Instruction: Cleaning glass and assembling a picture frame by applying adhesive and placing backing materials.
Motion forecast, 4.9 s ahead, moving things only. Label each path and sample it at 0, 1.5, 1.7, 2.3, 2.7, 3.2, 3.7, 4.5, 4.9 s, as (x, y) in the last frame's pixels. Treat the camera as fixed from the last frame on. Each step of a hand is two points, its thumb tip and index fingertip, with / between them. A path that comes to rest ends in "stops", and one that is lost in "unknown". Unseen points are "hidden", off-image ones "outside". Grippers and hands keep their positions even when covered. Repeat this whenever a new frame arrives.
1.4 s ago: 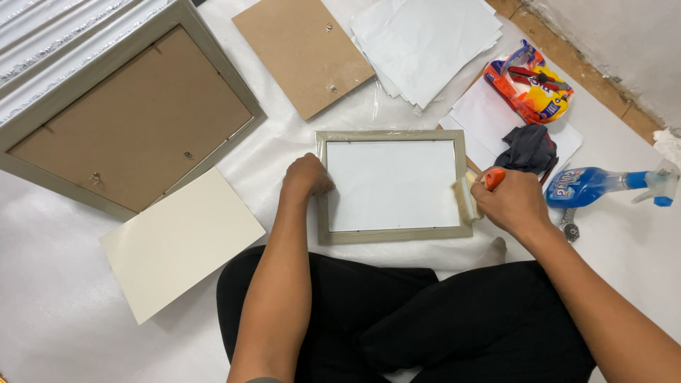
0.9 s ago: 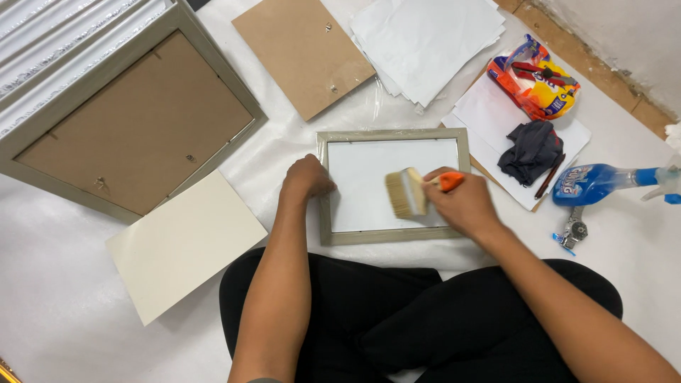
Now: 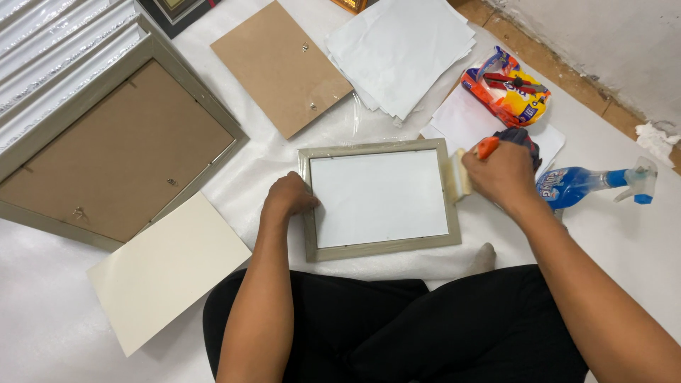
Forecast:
paintbrush with orange-tipped handle: (470, 164) (507, 204) stops
clear plastic sheet: (351, 109) (351, 109) (347, 101) (364, 108) (374, 159) (381, 165) (378, 171) (374, 187) (373, 192)
left hand: (316, 205)/(299, 189) (323, 141)/(309, 137) (319, 114)/(300, 105) (328, 122)/(327, 117) (323, 215)/(327, 210) (326, 219)/(328, 211) (327, 219)/(333, 212) (333, 225)/(337, 221) (334, 223)/(335, 220)
right hand: (473, 158)/(477, 167) (435, 169)/(433, 154) (434, 168)/(431, 153) (435, 164)/(432, 147) (442, 160)/(447, 119) (438, 153)/(440, 111) (430, 162)/(433, 123) (421, 180)/(417, 180) (425, 197)/(427, 202)

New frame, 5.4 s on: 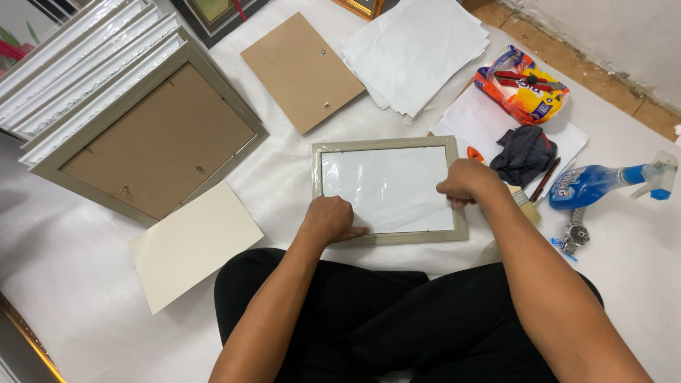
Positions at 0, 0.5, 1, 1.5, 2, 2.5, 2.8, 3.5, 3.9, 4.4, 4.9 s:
left hand: (361, 227)/(342, 222) (349, 212)/(349, 191) (347, 213)/(348, 193) (348, 214)/(348, 194) (347, 215)/(348, 194) (348, 215)/(349, 194) (347, 216)/(348, 193) (363, 197)/(355, 173) (365, 199)/(351, 165) (364, 231)/(357, 173) (360, 217)/(349, 187)
right hand: (451, 192)/(453, 200) (446, 190)/(453, 192) (446, 193)/(448, 190) (446, 198)/(448, 196) (437, 189)/(441, 175) (420, 188)/(415, 162) (424, 195)/(415, 182) (413, 184)/(420, 159) (413, 193)/(427, 161) (424, 219)/(418, 171) (418, 222)/(425, 212)

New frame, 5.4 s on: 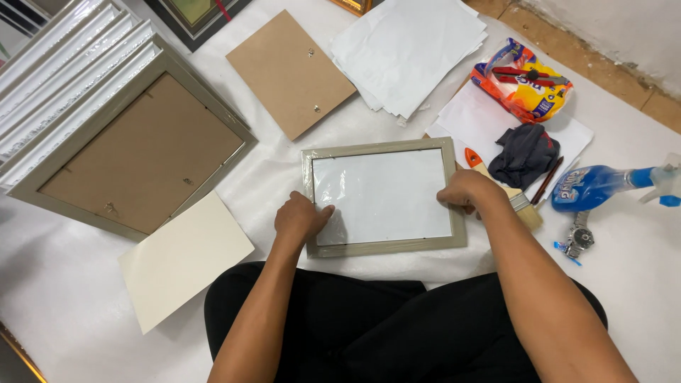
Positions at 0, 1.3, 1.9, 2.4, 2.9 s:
small grey-green picture frame: (383, 198) (396, 139) (389, 193) (382, 194) (377, 198)
left hand: (330, 208)/(301, 207) (241, 148)/(296, 135) (313, 193)/(298, 211) (321, 208)/(302, 204) (295, 129)/(284, 142)
right hand: (442, 200)/(460, 200) (533, 87)/(464, 117) (449, 183)/(473, 184) (440, 192)/(462, 191) (430, 162)/(454, 156)

